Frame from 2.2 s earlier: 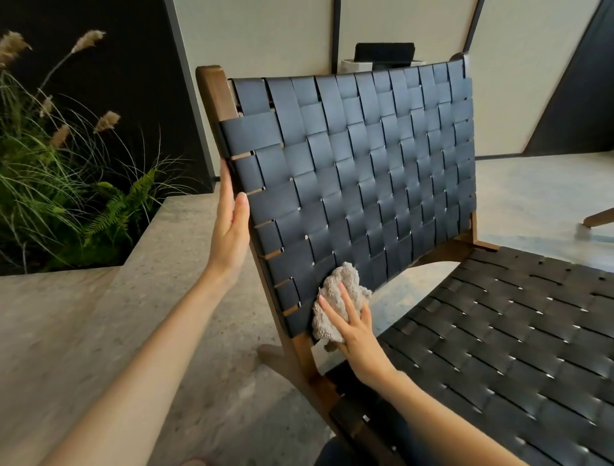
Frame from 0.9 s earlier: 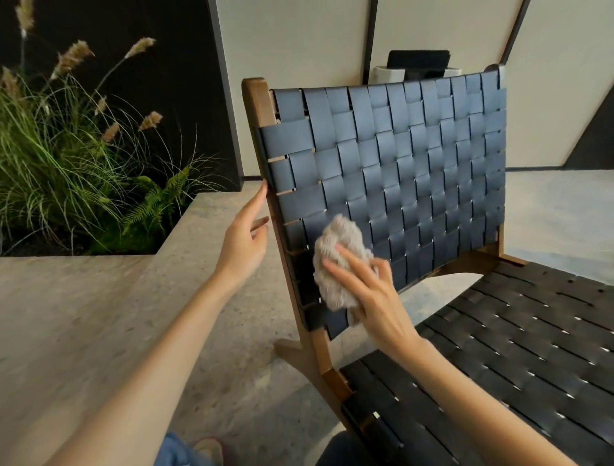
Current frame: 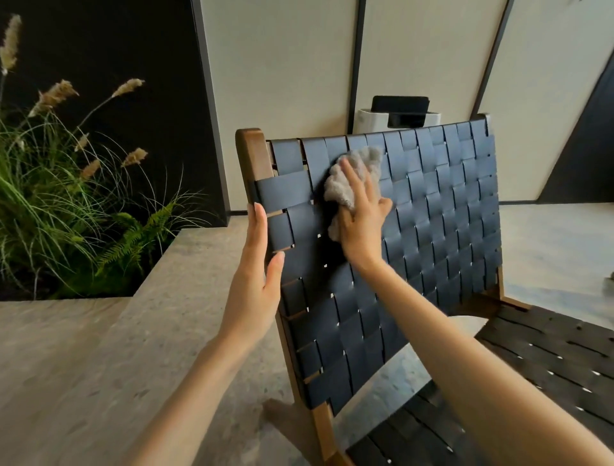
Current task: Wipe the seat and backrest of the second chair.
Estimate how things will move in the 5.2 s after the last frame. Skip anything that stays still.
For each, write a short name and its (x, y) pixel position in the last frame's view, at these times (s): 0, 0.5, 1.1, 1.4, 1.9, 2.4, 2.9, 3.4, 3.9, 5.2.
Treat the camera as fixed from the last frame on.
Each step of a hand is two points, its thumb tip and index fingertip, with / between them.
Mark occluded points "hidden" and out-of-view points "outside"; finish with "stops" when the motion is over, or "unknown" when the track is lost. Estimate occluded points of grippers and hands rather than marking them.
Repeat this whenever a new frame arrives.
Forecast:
gray fluffy cleaning cloth: (351, 183) (403, 227) (416, 269) (339, 329) (385, 327) (366, 316) (272, 187) (302, 355) (326, 446) outside
left hand: (283, 252)/(258, 204) (286, 255)/(259, 211) (298, 286)/(272, 244) (298, 286)/(270, 244) (297, 288)/(267, 244) (298, 292)/(266, 244) (248, 272)/(243, 227) (279, 326)/(267, 284) (294, 364)/(278, 315) (316, 402)/(288, 340)
right hand: (347, 203)/(344, 158) (392, 246)/(404, 206) (407, 285)/(415, 247) (322, 361)/(322, 324) (373, 361)/(380, 306) (358, 347)/(376, 307) (268, 214)/(264, 165) (285, 381)/(302, 332) outside/(336, 424) outside

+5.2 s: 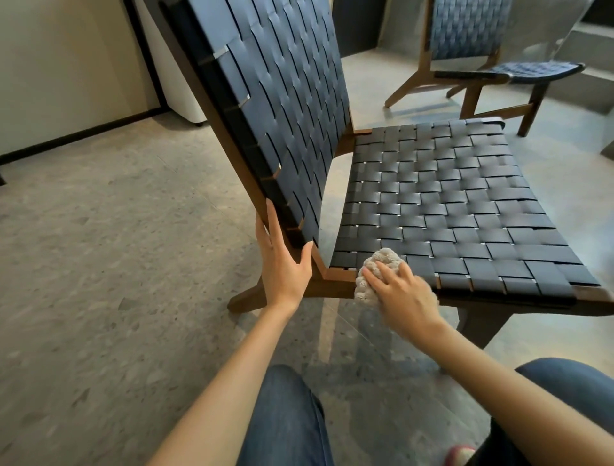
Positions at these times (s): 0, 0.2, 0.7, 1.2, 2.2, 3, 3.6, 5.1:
gray fluffy cleaning cloth: (378, 275) (355, 279) (314, 273) (293, 299) (295, 247) (180, 14) outside outside
left hand: (314, 236)/(276, 200) (315, 236)/(278, 199) (307, 272)/(293, 243) (263, 287)/(269, 268) (284, 239)/(264, 228) outside outside outside
right hand: (373, 294)/(363, 260) (348, 303)/(335, 270) (306, 284)/(303, 273) (307, 275)/(306, 277) (308, 250)/(313, 237) outside outside outside

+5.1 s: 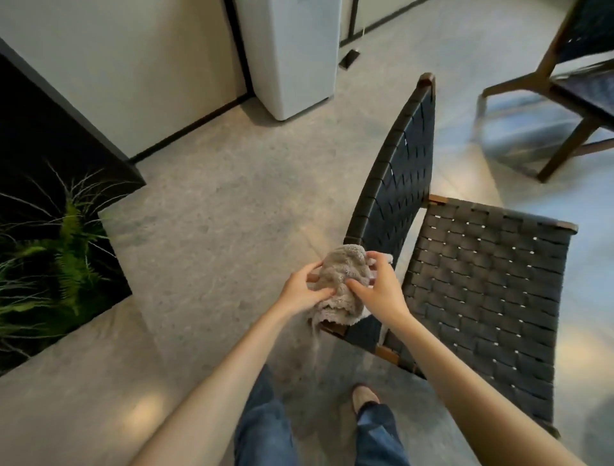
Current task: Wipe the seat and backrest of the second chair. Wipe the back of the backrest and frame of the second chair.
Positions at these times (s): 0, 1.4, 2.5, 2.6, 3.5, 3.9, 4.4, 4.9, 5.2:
gray fluffy cleaning cloth: (343, 283) (359, 234) (360, 234) (367, 217) (426, 87) (422, 97) (426, 113) (383, 229) (340, 296)
left hand: (335, 289)/(321, 260) (352, 218)/(394, 214) (362, 208)/(376, 225) (365, 195)/(381, 209) (415, 83)/(447, 81) (424, 88)/(439, 90) (421, 112)/(447, 117) (393, 215)/(401, 230) (333, 278)/(346, 295)
right hand: (343, 279)/(360, 255) (339, 228)/(380, 231) (353, 244)/(371, 248) (362, 221)/(377, 230) (410, 88)/(446, 97) (407, 101)/(431, 113) (414, 115)/(440, 133) (387, 240)/(396, 257) (318, 317)/(339, 337)

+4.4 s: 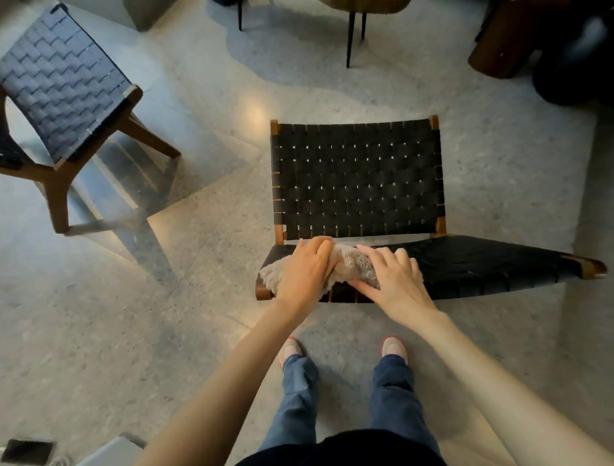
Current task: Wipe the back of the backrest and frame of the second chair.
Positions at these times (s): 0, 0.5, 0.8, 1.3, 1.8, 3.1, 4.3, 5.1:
gray fluffy cleaning cloth: (334, 267) (545, 253) (582, 266) (562, 263) (568, 267) (446, 324) (477, 299) (469, 302)
left hand: (334, 274)/(335, 242) (525, 250)/(527, 237) (587, 279)/(578, 263) (564, 276)/(561, 255) (553, 282)/(563, 264) (438, 333)/(430, 305) (464, 292)/(477, 291) (463, 291)/(466, 287)
right hand: (349, 279)/(359, 243) (572, 243)/(562, 232) (613, 277)/(605, 253) (583, 259)/(578, 259) (583, 283)/(600, 282) (456, 312)/(454, 308) (487, 304)/(497, 299) (484, 295)/(478, 292)

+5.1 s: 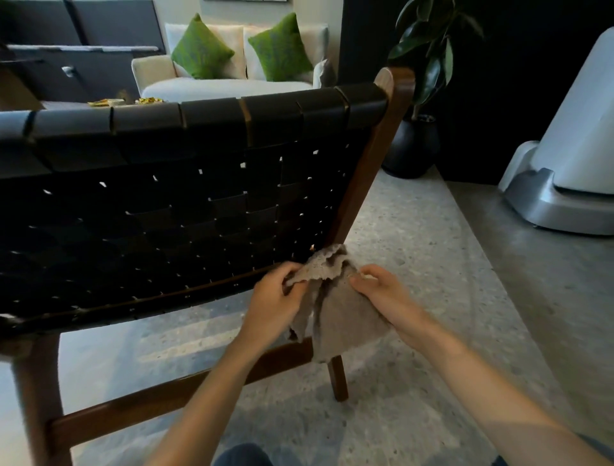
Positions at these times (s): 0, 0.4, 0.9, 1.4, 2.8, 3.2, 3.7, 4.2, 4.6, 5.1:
gray fluffy cleaning cloth: (334, 300) (370, 194) (393, 81) (355, 190) (346, 213) (375, 147) (345, 243) (294, 283) (318, 225) (320, 183)
left hand: (307, 277)/(312, 270) (319, 190)/(315, 182) (376, 131)/(338, 123) (342, 194)/(330, 187) (336, 212)/(339, 208) (361, 152)/(351, 142) (333, 218)/(319, 209) (293, 263)/(287, 251) (223, 245)/(227, 208) (214, 248)/(229, 194)
right hand: (349, 276)/(344, 279) (428, 170)/(417, 152) (384, 93)/(407, 39) (368, 181)/(361, 169) (353, 210)/(351, 190) (389, 142)/(384, 116) (364, 230)/(368, 228) (298, 278)/(310, 256) (323, 224)/(344, 200) (280, 191)/(329, 154)

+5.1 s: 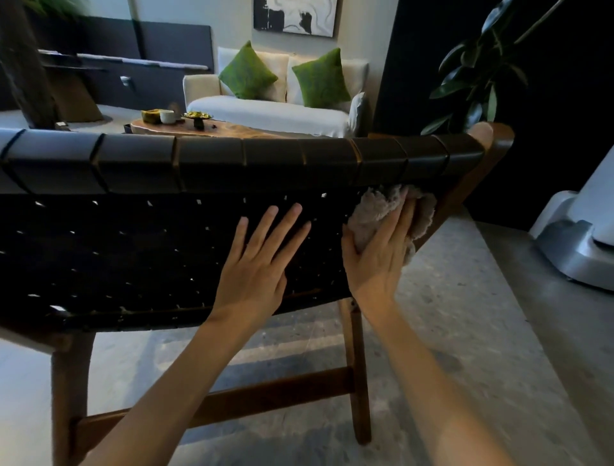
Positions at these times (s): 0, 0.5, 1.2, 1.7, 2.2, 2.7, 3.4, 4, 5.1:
gray fluffy cleaning cloth: (390, 219) (363, 248) (367, 228) (351, 230) (338, 266) (356, 222) (355, 259) (339, 246) (335, 224)
left hand: (274, 270)/(300, 220) (254, 272)/(286, 229) (246, 267)/(268, 217) (250, 266)/(272, 215) (275, 260)/(277, 213) (272, 260)/(277, 216) (268, 283)/(275, 230) (257, 277)/(265, 224) (233, 276)/(239, 222)
right hand: (347, 222)/(402, 193) (343, 260)/(366, 226) (351, 247)/(382, 209) (335, 251)/(354, 213) (338, 287)/(341, 248) (339, 245)/(365, 209) (351, 279)/(371, 245) (343, 270)/(327, 239) (327, 245)/(313, 213)

